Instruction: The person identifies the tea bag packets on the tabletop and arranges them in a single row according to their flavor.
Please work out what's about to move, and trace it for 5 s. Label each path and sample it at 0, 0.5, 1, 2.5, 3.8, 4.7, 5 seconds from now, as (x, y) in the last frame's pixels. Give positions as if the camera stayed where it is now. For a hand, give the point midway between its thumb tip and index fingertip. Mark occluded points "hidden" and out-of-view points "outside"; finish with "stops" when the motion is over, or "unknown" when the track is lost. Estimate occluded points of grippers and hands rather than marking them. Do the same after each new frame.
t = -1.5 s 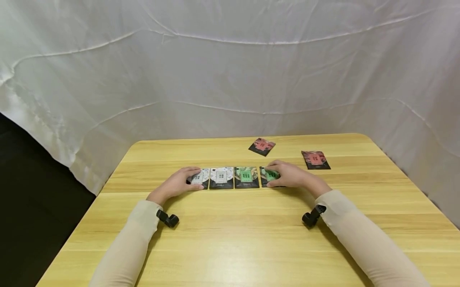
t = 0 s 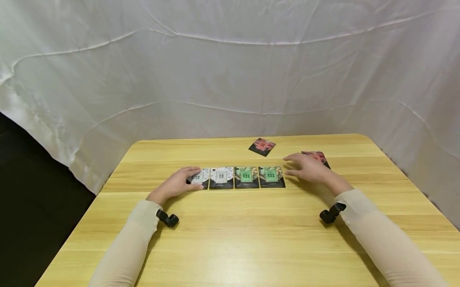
red tea bag packet: (316, 159) (316, 159) (315, 160) (315, 162) (309, 169) (300, 176) (298, 177)
right hand: (285, 165) (301, 158) (308, 157) (307, 162) (300, 170) (292, 175) (290, 176)

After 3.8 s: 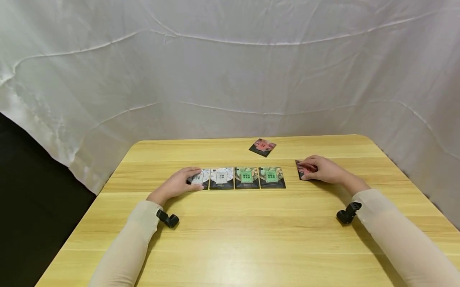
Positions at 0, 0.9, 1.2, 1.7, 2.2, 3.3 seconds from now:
red tea bag packet: (310, 170) (301, 177) (299, 177) stops
right hand: (301, 170) (292, 176) (291, 177) (288, 177) (285, 168) unknown

